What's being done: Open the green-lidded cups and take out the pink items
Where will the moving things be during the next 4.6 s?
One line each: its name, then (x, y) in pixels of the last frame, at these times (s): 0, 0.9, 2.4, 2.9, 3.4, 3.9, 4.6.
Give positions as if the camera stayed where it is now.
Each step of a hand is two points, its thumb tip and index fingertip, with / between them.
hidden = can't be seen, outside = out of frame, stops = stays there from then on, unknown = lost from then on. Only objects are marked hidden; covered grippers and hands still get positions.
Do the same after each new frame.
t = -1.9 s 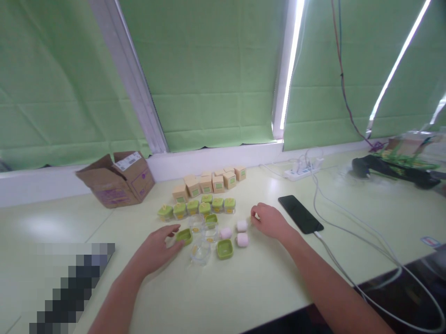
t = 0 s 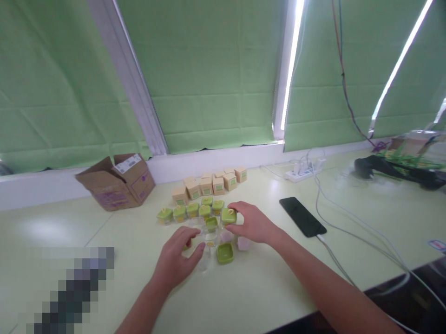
green square lid: (229, 215) (218, 250) (220, 251) (228, 235) (235, 224) (234, 225) (228, 241)
clear plastic cup: (229, 225) (211, 253) (211, 256) (212, 256) (218, 274) (210, 270) hidden
pink cylinder: hidden hidden hidden (221, 242) (228, 230) (228, 232) (223, 249)
small yellow loop handle: (230, 212) (223, 247) (225, 248) (238, 228) (244, 217) (243, 216) (233, 228)
left hand: (199, 243)/(200, 236) (212, 262)/(216, 238) (217, 264)/(220, 236) (212, 266)/(217, 239) (210, 286)/(223, 261) (203, 275)/(212, 255) (203, 253)/(211, 234)
right hand: (228, 227)/(227, 209) (220, 267)/(220, 250) (225, 251)/(221, 252) (238, 231)/(233, 229) (243, 219)/(237, 217) (242, 219)/(237, 218) (232, 229)/(230, 234)

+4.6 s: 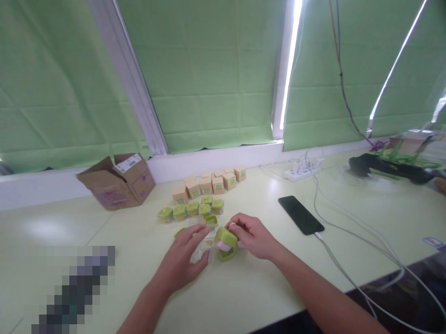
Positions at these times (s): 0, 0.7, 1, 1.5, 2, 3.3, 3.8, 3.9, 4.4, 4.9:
green square lid: (227, 238) (229, 251) (216, 246) (215, 249) (215, 246) (215, 247) (213, 240) stops
pink cylinder: (222, 246) (224, 264) (216, 256) (222, 249) (221, 248) (224, 245) (237, 222) (239, 218) (247, 230) (255, 240)
small yellow loop handle: (232, 225) hidden hidden hidden hidden hidden (213, 241) stops
left hand: (203, 250)/(211, 231) (215, 263)/(226, 250) (212, 262)/(217, 243) (216, 259)/(218, 238) (213, 253)/(218, 235) (215, 257)/(220, 235) (210, 250)/(211, 231) stops
right hand: (231, 226)/(229, 231) (223, 239)/(221, 249) (224, 248)/(219, 232) (219, 269)/(214, 240) (218, 265)/(215, 242) (220, 256)/(219, 241) (237, 227)/(231, 215) (239, 222)/(235, 212) (247, 225)/(253, 226) (247, 229)/(258, 235)

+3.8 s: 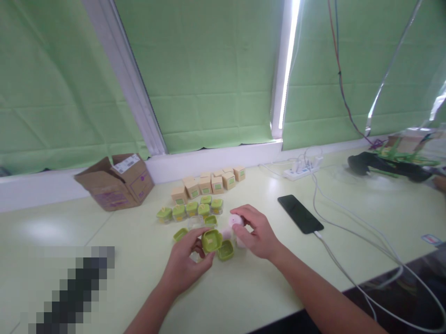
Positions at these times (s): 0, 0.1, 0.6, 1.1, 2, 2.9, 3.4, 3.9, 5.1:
green square lid: (212, 240) (211, 240) (210, 240) (211, 241) (216, 248) (217, 250) (216, 249) (216, 251) (222, 272)
pink cylinder: (236, 222) (238, 218) (247, 230) (254, 240) hidden hidden hidden hidden (254, 239)
small yellow loop handle: (212, 241) (211, 241) (210, 241) (211, 241) hidden hidden hidden hidden (252, 218)
left hand: (209, 250)/(210, 232) (209, 250)/(210, 231) (208, 250)/(209, 231) (209, 251)/(210, 232) (214, 257)/(219, 237) (215, 256)/(221, 239) (214, 257)/(220, 238) (213, 261)/(221, 240) (215, 282)/(226, 264)
right hand: (236, 227)/(230, 215) (238, 222)/(233, 211) (247, 225)/(253, 226) (246, 228)/(257, 235) (221, 249)/(221, 247) (221, 249)/(224, 248) (220, 248)/(223, 248) (221, 253)/(228, 252) (257, 219)/(257, 221)

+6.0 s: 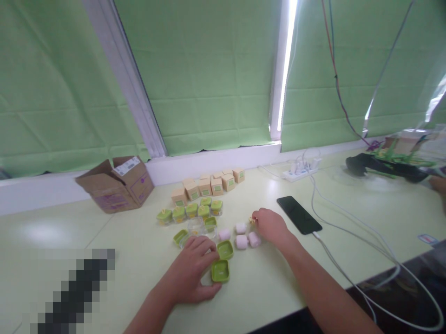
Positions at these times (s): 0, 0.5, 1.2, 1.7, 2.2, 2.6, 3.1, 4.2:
green square lid: (217, 204) (217, 204) (217, 204) (216, 205) (217, 205) (214, 225) (213, 247) (213, 248)
clear plastic cup: (217, 212) (217, 212) (217, 212) (216, 212) (217, 212) (215, 236) (204, 250) (204, 252)
small yellow loop handle: hidden hidden hidden hidden (218, 203) (215, 222) (215, 245) (218, 242)
left hand: (218, 281)/(220, 265) (209, 251)/(205, 262) (208, 250)/(203, 264) (207, 249)/(201, 265) (206, 251)/(203, 262) (200, 247)/(198, 240) (209, 257)/(209, 235) (212, 259)/(211, 239)
right hand: (258, 219)/(256, 223) (238, 226)/(239, 231) (223, 217)/(224, 204) (216, 213)/(218, 203) (216, 213)/(218, 204) (213, 239)/(208, 217) (213, 267)/(207, 239) (220, 247)/(214, 247)

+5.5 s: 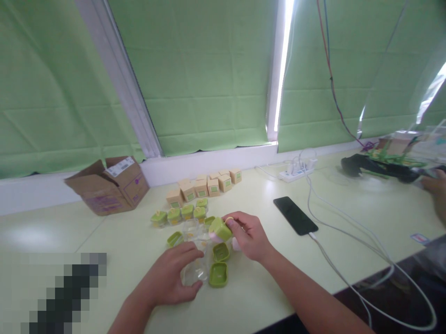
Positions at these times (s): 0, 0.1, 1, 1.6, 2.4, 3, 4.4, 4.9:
green square lid: (221, 229) (222, 229) (218, 240) (219, 255) (202, 253) (203, 248) (203, 248) (205, 244)
clear plastic cup: (196, 271) (194, 270) (188, 262) hidden hidden hidden hidden hidden
pink cylinder: (215, 237) (216, 236) (214, 249) (212, 266) (209, 253) (209, 250) (213, 246) (222, 233)
small yellow loop handle: (229, 220) (229, 220) (222, 227) (214, 241) hidden hidden hidden hidden
left hand: (194, 280)/(204, 260) (194, 279)/(204, 260) (185, 257)/(189, 237) (203, 262)/(217, 249) (206, 261)/(207, 241) (201, 253)/(207, 237) (205, 256)/(208, 235) (202, 253)/(202, 234)
right hand: (229, 222)/(222, 223) (229, 222)/(222, 223) (221, 229)/(219, 237) (212, 242)/(212, 254) (208, 273)/(202, 242) (207, 267)/(203, 243) (208, 261)/(206, 239) (217, 244)/(216, 224)

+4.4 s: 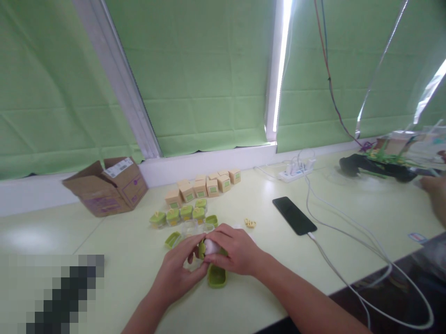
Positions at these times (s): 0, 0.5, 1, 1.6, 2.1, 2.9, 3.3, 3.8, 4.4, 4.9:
pink cylinder: (212, 247) (221, 233) (235, 257) (235, 263) stops
small yellow loop handle: hidden hidden (202, 245) (202, 246) hidden hidden hidden hidden hidden (210, 247)
right hand: (206, 262)/(205, 239) (216, 245)/(215, 224) (233, 274)/(233, 254) (231, 281)/(230, 259) (214, 250)/(213, 248) (213, 252)/(214, 250) (213, 250)/(214, 248) (213, 251)/(216, 248) (213, 252)/(213, 249) (216, 253)/(215, 253)

